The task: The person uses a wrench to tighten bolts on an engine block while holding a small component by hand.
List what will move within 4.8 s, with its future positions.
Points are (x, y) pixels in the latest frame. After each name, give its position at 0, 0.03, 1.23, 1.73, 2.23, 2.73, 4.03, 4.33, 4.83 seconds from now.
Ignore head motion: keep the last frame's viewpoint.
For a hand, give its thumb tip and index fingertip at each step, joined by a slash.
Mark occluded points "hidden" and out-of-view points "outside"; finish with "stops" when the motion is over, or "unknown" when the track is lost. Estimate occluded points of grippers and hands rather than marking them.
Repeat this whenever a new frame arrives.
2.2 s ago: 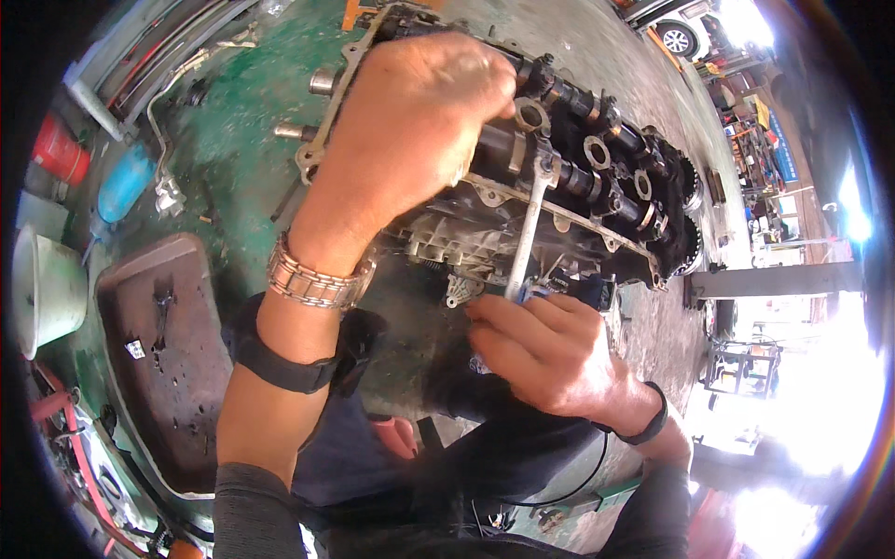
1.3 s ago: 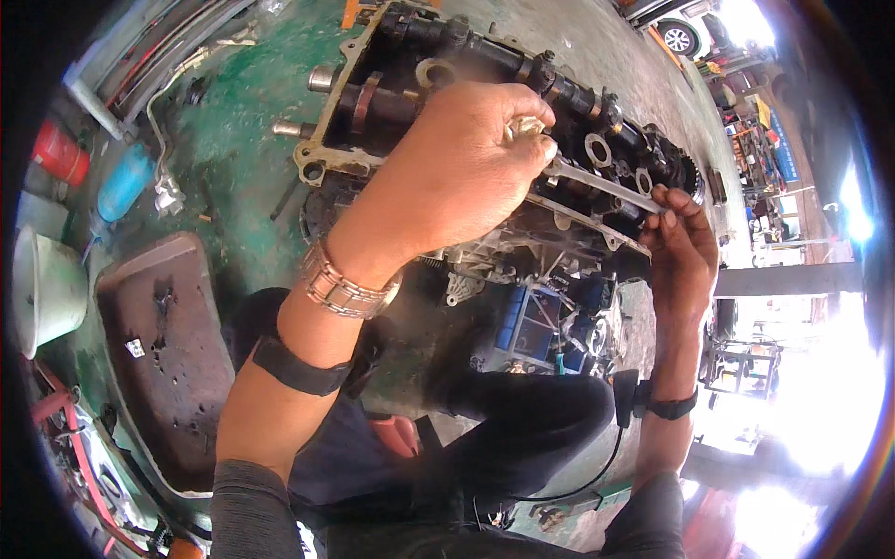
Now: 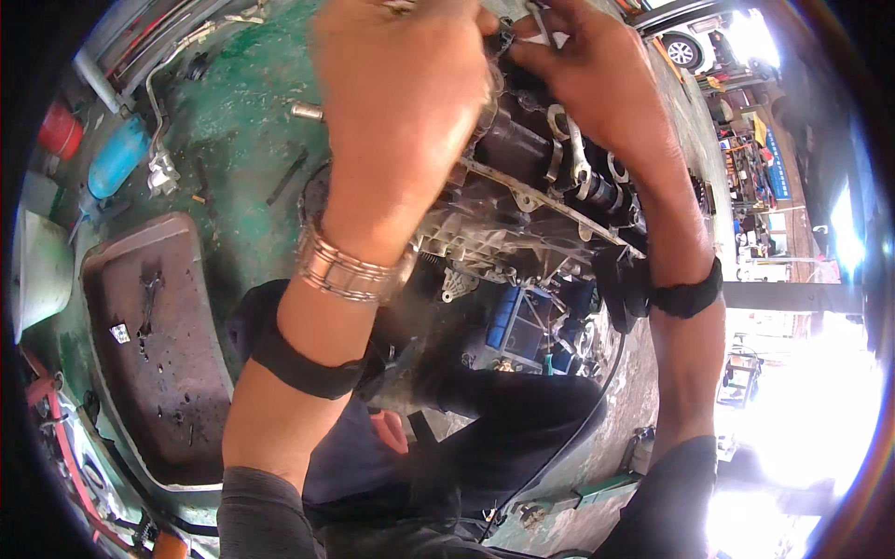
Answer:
silver combination wrench: (568, 116) (567, 123) (627, 221) (655, 204) (642, 203) (625, 203) (607, 194) (612, 188) (620, 184)
crumpled whitish rag: hidden hidden (527, 75) (547, 119) (550, 124) (552, 124) (545, 127) stops
dark steel camshaft: (557, 162) (556, 162) (592, 183) (592, 183) (592, 183) (592, 183) (592, 183) (583, 181) (583, 181)
left hand: outside outside (571, 91)/(562, 98) (581, 135)/(570, 107) (591, 145)/(578, 120) (593, 140)/(577, 121) (580, 141)/(571, 122) stops
right hand: (524, 32)/outside (523, 37)/(525, 5) (674, 296)/(673, 281) (707, 271)/(708, 256) (676, 267)/(680, 251) (648, 264)/(653, 249) (644, 256)/(639, 234) (655, 239)/(649, 215) (664, 226)/(659, 206)

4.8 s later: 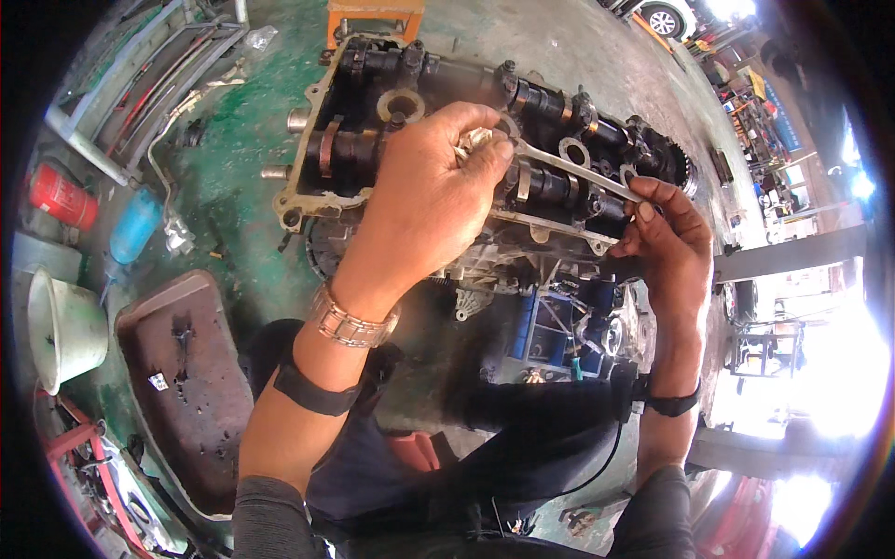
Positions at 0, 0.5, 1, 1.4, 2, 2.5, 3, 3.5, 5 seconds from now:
silver combination wrench: (582, 173) (581, 157) (577, 125) (566, 106) (549, 84) (514, 72) (497, 90) (505, 121) (464, 199)
crumpled whitish rag: (477, 143) (487, 147) (499, 149) (518, 152) hidden hidden (312, 77) hidden (399, 92)
dark steel camshaft: (526, 182) (533, 182) (553, 184) (576, 189) hidden hidden (507, 169) (504, 169) (524, 185)
left hand: (505, 145)/(505, 128) (511, 153)/(505, 126) (520, 156)/(505, 122) (528, 163)/(514, 130) (531, 164)/(519, 151) (517, 114)/(510, 110) (317, 27)/(333, 27) (288, 36)/(299, 33) (450, 77)/(460, 84)
right hand: (638, 207)/(631, 187) (644, 169)/(635, 157) (626, 102)/(621, 100) (578, 73)/(582, 68) (524, 48)/(531, 39) (473, 33)/(470, 10) (430, 32)/(428, 8) (425, 48)/(418, 40) (450, 308)/(409, 275)

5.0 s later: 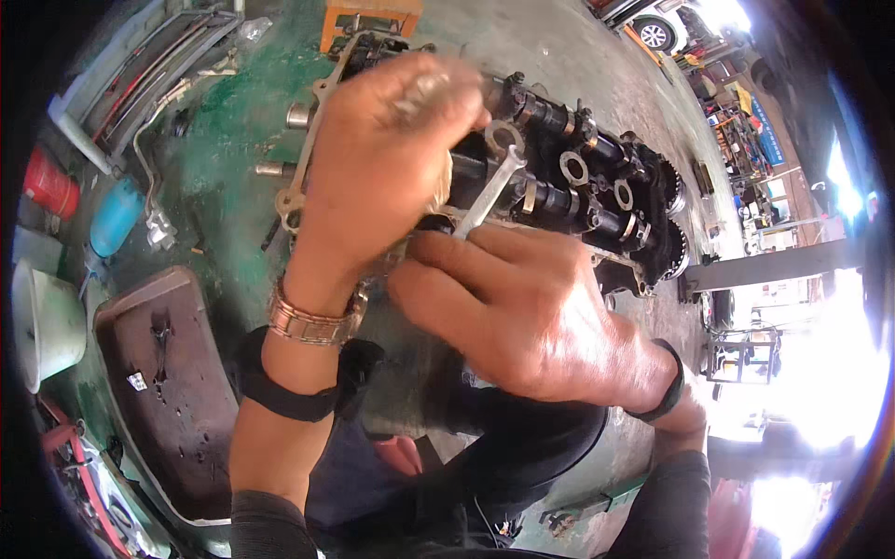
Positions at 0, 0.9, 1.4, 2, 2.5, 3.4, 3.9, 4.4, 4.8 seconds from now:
silver combination wrench: (478, 210) (645, 217) (583, 220) (568, 224) (558, 226) (552, 225) (568, 208) (573, 155) (556, 118)
crumpled whitish rag: (421, 96) (479, 141) (476, 135) (477, 141) (476, 142) (479, 148) (478, 148) (488, 151) (499, 151)
dark steel camshaft: (520, 194) (520, 194) (520, 194) (520, 194) (520, 194) (520, 194) (520, 195) (524, 193) (555, 206)
left hand: (476, 87)/(482, 94) (514, 149)/(509, 134) (515, 144)/(511, 130) (519, 143)/(510, 130) (520, 146)/(512, 135) (515, 156)/(511, 142) (512, 154)/(509, 137) (521, 155)/(516, 147) (512, 148)/(511, 159)
right hand: (459, 318)/(421, 285) (687, 277)/(683, 264) (641, 292)/(629, 269) (618, 314)/(610, 284) (588, 315)/(583, 277) (579, 309)/(585, 270) (623, 253)/(619, 230) (632, 149)/(624, 144) (573, 81)/(582, 66)

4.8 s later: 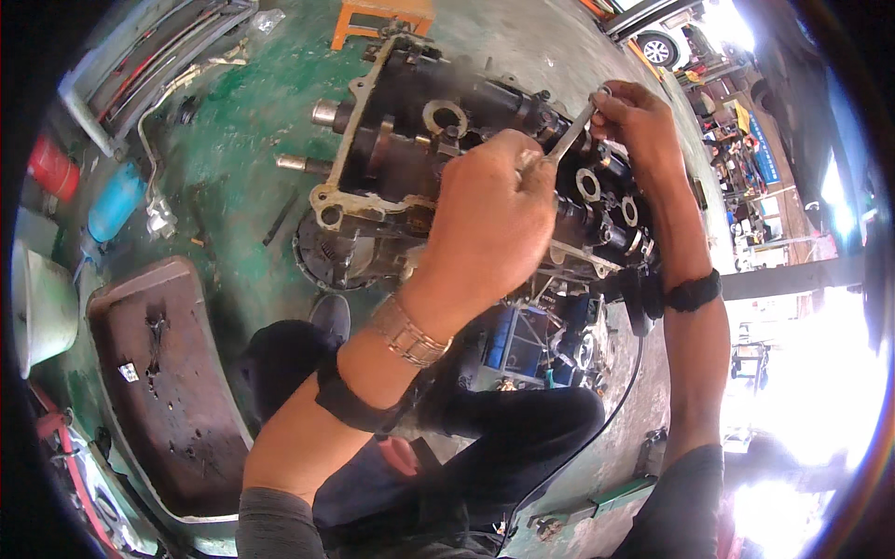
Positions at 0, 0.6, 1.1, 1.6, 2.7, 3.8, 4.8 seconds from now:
silver combination wrench: (571, 134) (504, 108) (495, 217) (590, 223) (570, 239) (594, 206) (531, 133)
crumpled whitish rag: (527, 165) (521, 154) (515, 165) (509, 175) (515, 173) (524, 178) (479, 132)
dark steel camshaft: (562, 218) hidden hidden (548, 210) (548, 210) (544, 205) (552, 205)
left hand: (541, 164)/(537, 174) (528, 160)/(525, 157) (543, 189)/(538, 150) (519, 173)/(525, 145) (525, 179)/(533, 155) (535, 187)/(540, 164) (503, 121)/(509, 112)
right hand: (590, 100)/(598, 86) (459, 64)/(454, 30) (530, 216)/(497, 191) (631, 287)/(639, 288) (585, 324)/(590, 307) (641, 247)/(630, 229) (485, 72)/(484, 28)

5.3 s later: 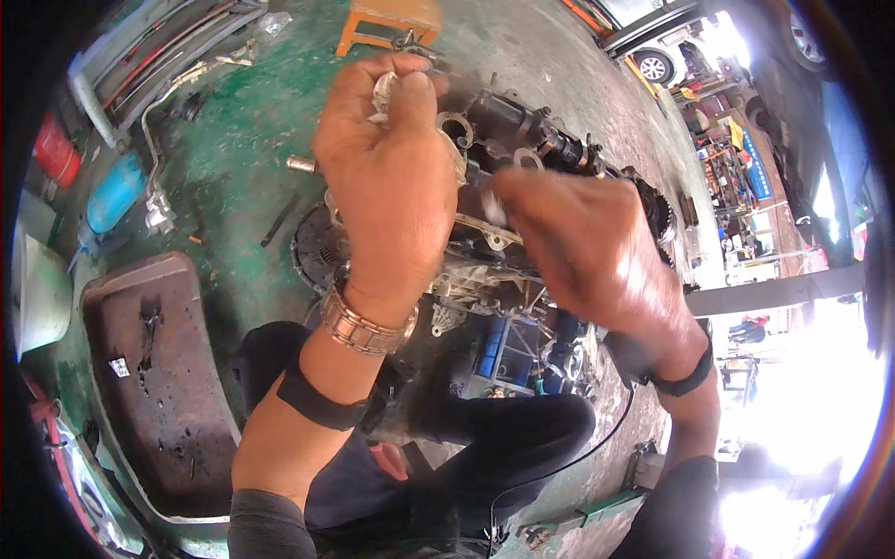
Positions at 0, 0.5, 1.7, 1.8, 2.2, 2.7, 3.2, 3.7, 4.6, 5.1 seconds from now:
silver combination wrench: (495, 211) (591, 232) (586, 236) (586, 236) (579, 231) (582, 231) (596, 198) (553, 124) (562, 231) (597, 190)
crumpled whitish rag: (383, 96) (413, 106) (515, 172) (515, 172) (524, 178) (522, 180) (527, 181) (449, 116) (405, 99) (417, 104)
dark steel camshaft: (550, 217) (551, 220) (551, 220) (551, 220) (551, 220) (551, 220) (544, 218) (536, 213) (536, 209) (526, 209)
left hand: (417, 75)/(423, 66) (452, 90)/(456, 84) (538, 180)/(541, 162) (539, 180)/(542, 162) (543, 184)/(542, 163) (540, 190)/(541, 166) (542, 192)/(544, 171) (487, 105)/(495, 106) (441, 82)/(447, 80) (454, 88)/(458, 86)
right hand: (526, 219)/(506, 185) (613, 295)/(619, 285) (614, 301)/(609, 291) (613, 301)/(608, 291) (611, 301)/(599, 289) (612, 292)/(604, 280) (640, 211)/(635, 190) (552, 80)/(561, 65) (573, 295)/(577, 284) (640, 198)/(636, 181)

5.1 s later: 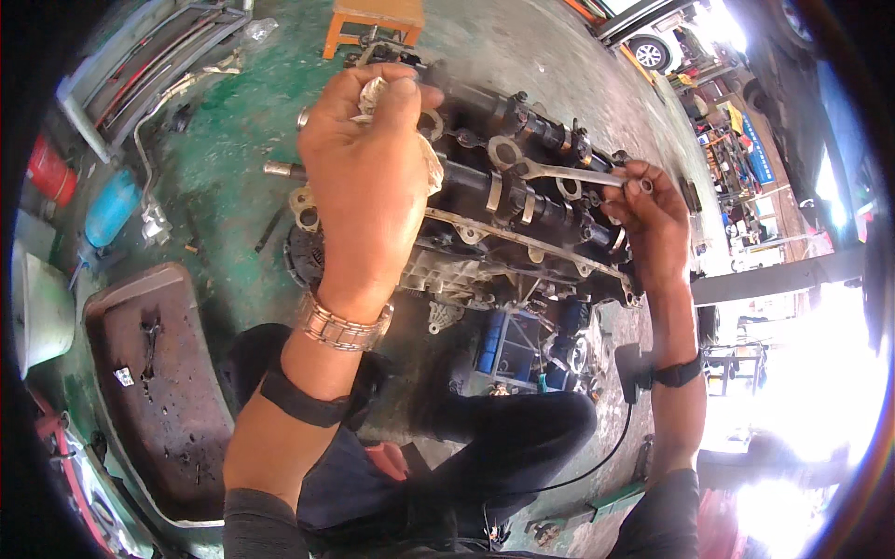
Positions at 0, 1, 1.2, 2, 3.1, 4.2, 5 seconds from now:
silver combination wrench: (585, 176) (507, 222) (557, 225) (595, 221) (567, 221) (546, 112) (573, 212)
crumpled whitish rag: (371, 99) (333, 89) (337, 91) (424, 111) (493, 166) (509, 173) (304, 81)
dark steel camshaft: (512, 200) (515, 203) (516, 203) (516, 203) (516, 203) (542, 216) (508, 202)
left hand: (406, 78)/(412, 76) (378, 63)/(387, 58) (385, 68)/(391, 60) (467, 106)/(474, 101) (516, 173)/(513, 149) (521, 172)/(523, 156) (339, 58)/(347, 47)
right hand: (631, 182)/(626, 164) (506, 217)/(493, 191) (572, 276)/(574, 264) (627, 281)/(626, 262) (604, 286)/(593, 272) (548, 73)/(563, 57) (594, 256)/(593, 241)

